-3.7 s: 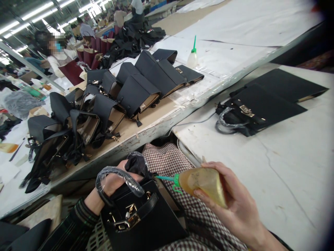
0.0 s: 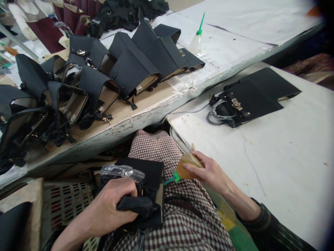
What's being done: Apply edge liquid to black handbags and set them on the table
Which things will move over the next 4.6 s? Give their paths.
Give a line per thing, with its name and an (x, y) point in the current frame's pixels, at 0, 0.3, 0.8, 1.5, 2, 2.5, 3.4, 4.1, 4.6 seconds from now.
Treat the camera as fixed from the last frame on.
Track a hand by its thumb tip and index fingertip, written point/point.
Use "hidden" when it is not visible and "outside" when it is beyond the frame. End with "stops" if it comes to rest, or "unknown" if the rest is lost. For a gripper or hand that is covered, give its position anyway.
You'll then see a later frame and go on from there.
squeeze bottle of amber liquid with green nozzle: (189, 167) (192, 164) (193, 175) (197, 182) (195, 176) (195, 172) (194, 162) (196, 161) (202, 176)
left hand: (130, 205)/(126, 207) (132, 206)/(127, 208) (132, 204)/(127, 206) (130, 203)/(124, 204) (131, 202)/(125, 202) (133, 199)/(125, 197) (130, 193)/(129, 188) (131, 191)/(128, 186) (130, 191)/(126, 186)
right hand: (184, 163)/(187, 161) (188, 159)/(189, 160) (188, 169)/(186, 170) (192, 176)/(190, 175) (191, 170)/(191, 170) (191, 171)/(193, 163) (192, 160)/(196, 153) (195, 159)/(199, 153) (203, 171)/(197, 164)

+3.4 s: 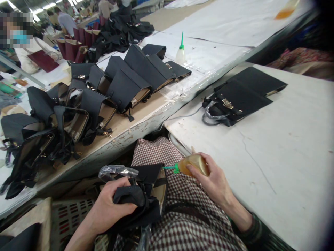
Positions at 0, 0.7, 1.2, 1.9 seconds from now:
squeeze bottle of amber liquid with green nozzle: (193, 165) (194, 165) (199, 178) (223, 174)
black handbag with gold clasp: (138, 197) (139, 196) (138, 196) (111, 184)
left hand: (133, 203)/(131, 197) (134, 201)/(131, 196) (133, 201)/(128, 196) (92, 165)/(89, 161)
right hand: (189, 163)/(194, 156) (191, 162)/(196, 156) (198, 173)/(194, 167) (228, 167)/(207, 167)

